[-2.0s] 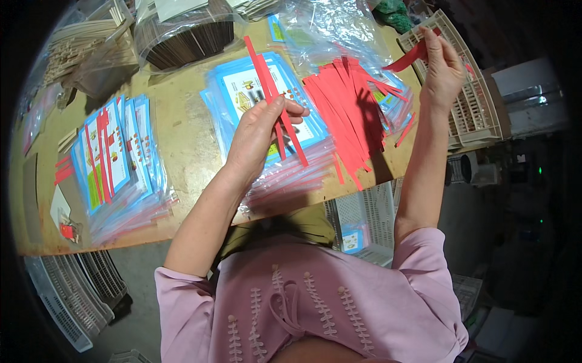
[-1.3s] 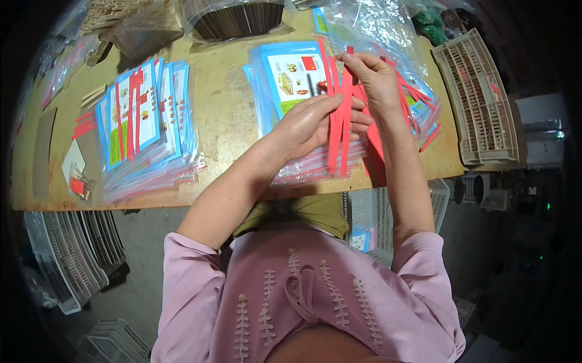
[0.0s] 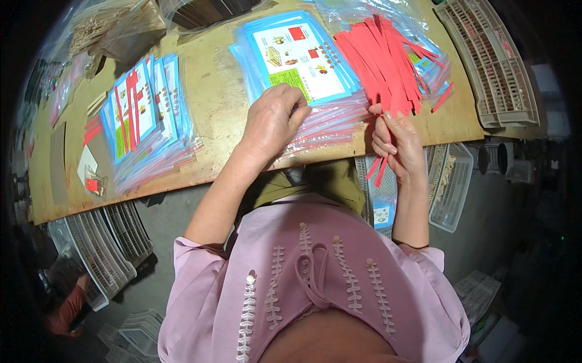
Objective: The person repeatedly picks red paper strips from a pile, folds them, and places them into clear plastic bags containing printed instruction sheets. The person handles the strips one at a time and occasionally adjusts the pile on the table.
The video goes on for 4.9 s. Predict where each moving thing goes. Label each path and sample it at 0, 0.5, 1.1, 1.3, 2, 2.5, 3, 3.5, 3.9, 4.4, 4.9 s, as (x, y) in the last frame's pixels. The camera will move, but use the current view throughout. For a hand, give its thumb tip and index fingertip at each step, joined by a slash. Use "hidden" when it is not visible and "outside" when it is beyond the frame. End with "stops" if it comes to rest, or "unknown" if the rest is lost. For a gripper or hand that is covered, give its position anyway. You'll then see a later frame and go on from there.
bunch of red paper strips: (384, 136) (340, 109) (343, 112) (339, 113) (344, 112) (335, 118) (318, 119) (323, 126) (321, 126) (308, 120) (278, 95)
clear bag with instruction sheet: (297, 63) (296, 64) (282, 67) (267, 71) (274, 70) (264, 70) (268, 67) (270, 65) (267, 64) (269, 70) (262, 73)
left hand: (306, 110)/(298, 108) (306, 113)/(299, 108) (303, 116)/(295, 114) (305, 116)/(292, 115) (299, 115)/(289, 113) (294, 110)/(281, 113) (285, 76)/(278, 79) (292, 105)/(301, 90) (288, 107)/(295, 100) (289, 110)/(292, 105) (283, 123)/(287, 114)
right hand: (390, 111)/(371, 108) (338, 104)/(322, 108) (346, 109)/(327, 109) (339, 112)/(321, 114) (343, 111)/(325, 110) (331, 112)/(317, 107) (310, 110)/(299, 112) (305, 101)/(297, 108) (326, 112)/(309, 117) (353, 160)/(333, 151) (323, 141)/(304, 130)

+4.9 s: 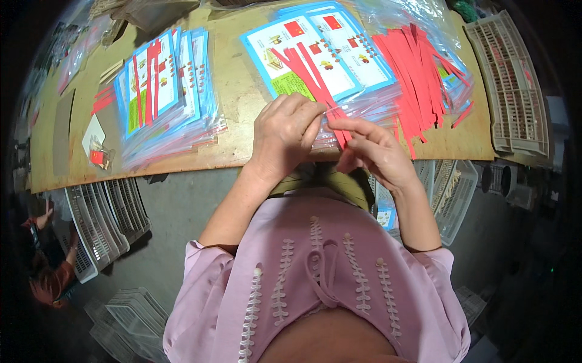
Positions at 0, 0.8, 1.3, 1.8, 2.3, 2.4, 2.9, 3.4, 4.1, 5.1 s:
bunch of red paper strips: (316, 88) (311, 62) (315, 57) (171, 54) (157, 69) stops
clear bag with instruction sheet: (301, 63) (302, 68) (305, 63) (156, 62) (154, 76) stops
bunch of red paper strips: hidden hidden hidden hidden hidden hidden hidden (412, 65) (386, 63) (367, 81)
left hand: (314, 117)/(320, 109) (315, 117)/(322, 111) (309, 121)/(316, 114) (139, 126)/(142, 114) (172, 102)/(174, 93) (222, 89)/(223, 82) (371, 104)/(362, 91) (353, 103)/(344, 96) (372, 67)/(375, 62) (370, 72)/(369, 75)
right hand: (352, 141)/(333, 127) (346, 137)/(330, 109) (339, 144)/(320, 121) (346, 150)/(333, 141) (413, 81)/(424, 76) (411, 78)/(421, 74) (414, 73)/(424, 72) (419, 74)/(422, 73) (395, 77)/(383, 83) (375, 83)/(358, 86)

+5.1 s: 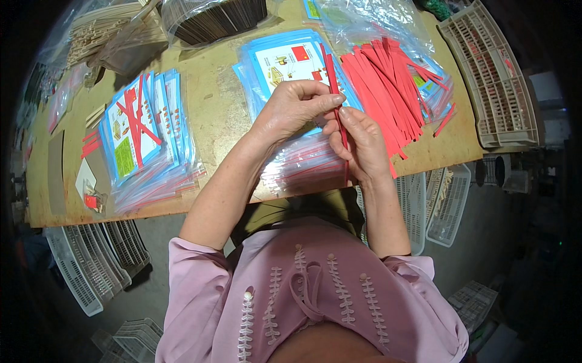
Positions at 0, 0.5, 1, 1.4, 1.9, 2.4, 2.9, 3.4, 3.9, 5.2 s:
bunch of red paper strips: (337, 109) (340, 112) (331, 114) (317, 115) (323, 117) (310, 118) (321, 110) (327, 102) (336, 110) (330, 110)
left hand: (339, 100)/(339, 101) (331, 92)/(333, 100) (315, 78)/(331, 79) (320, 78)/(332, 81) (339, 93)/(340, 95) (297, 61)/(315, 62) (305, 68)/(325, 68) (322, 80)/(336, 77) (332, 95)/(343, 89) (338, 90)/(356, 103)
right hand: (346, 110)/(328, 115) (353, 109)/(335, 113) (351, 109)/(335, 112) (353, 108)/(339, 110) (349, 109)/(335, 110) (328, 117)/(319, 124) (324, 118)/(321, 122) (338, 100)/(326, 103) (339, 106)/(326, 104) (333, 118)/(324, 123)

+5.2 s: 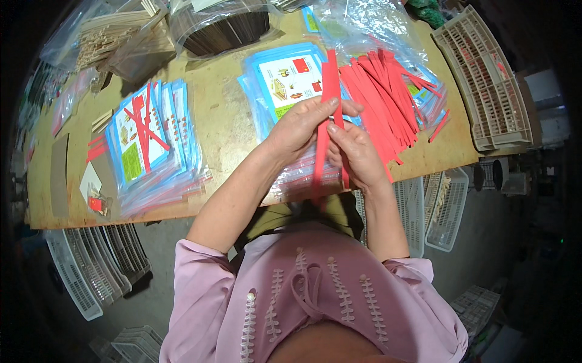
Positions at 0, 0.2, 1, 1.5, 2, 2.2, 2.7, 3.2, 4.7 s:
bunch of red paper strips: (330, 118) (332, 117) (384, 151) (355, 166) (351, 165) (350, 164) (353, 164) (353, 166) (366, 162)
clear bag with instruction sheet: (296, 89) (296, 89) (296, 89) (300, 94) (302, 99) (300, 97) (307, 98) (309, 101) (286, 94)
left hand: (337, 100)/(354, 111) (337, 97)/(353, 108) (307, 138)/(302, 136) (310, 142)/(307, 137) (322, 150)/(323, 136) (317, 149)/(320, 138) (308, 139)/(306, 132) (315, 145)/(313, 144) (296, 138)/(300, 129)
right hand: (333, 125)/(324, 131) (331, 122)/(321, 118) (383, 140)/(385, 122) (336, 138)/(335, 141) (330, 137)/(332, 146) (331, 137)/(332, 147) (334, 136)/(335, 148) (334, 137)/(332, 149) (363, 142)/(339, 139)

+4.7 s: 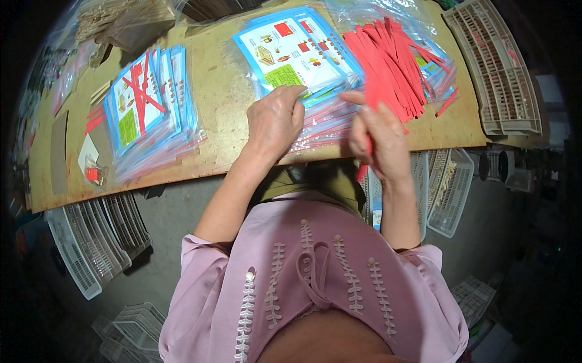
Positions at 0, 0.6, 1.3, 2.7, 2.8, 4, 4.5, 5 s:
bunch of red paper strips: (369, 123) (323, 108) (324, 114) (155, 73) (152, 77) (144, 93) stops
clear bag with instruction sheet: (287, 57) (281, 55) (280, 60) (149, 80) (148, 86) (141, 96) stops
left hand: (297, 100)/(301, 91) (289, 59)/(292, 53) (299, 100)/(308, 90) (130, 139)/(138, 119) (128, 145)/(137, 128) (343, 72)/(346, 70) (333, 79)/(323, 83) (341, 74)/(339, 82)
right hand: (367, 104)/(342, 100) (322, 102)/(310, 101) (362, 133)/(340, 114) (372, 97)/(370, 92) (382, 90)/(380, 86) (354, 88)/(346, 90) (335, 91)/(342, 83) (338, 95)/(333, 95)

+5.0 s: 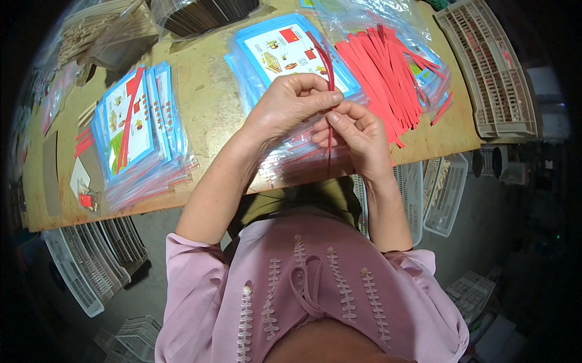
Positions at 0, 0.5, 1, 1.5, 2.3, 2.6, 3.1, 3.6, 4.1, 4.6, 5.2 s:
bunch of red paper strips: (331, 96) (339, 102) stops
right hand: (332, 114)/(327, 114) (341, 106)/(329, 109) (343, 106)/(330, 111) (341, 106)/(329, 112) (344, 105)/(329, 113) (345, 105)/(331, 113) (348, 104)/(332, 112) (345, 105)/(330, 111) stops

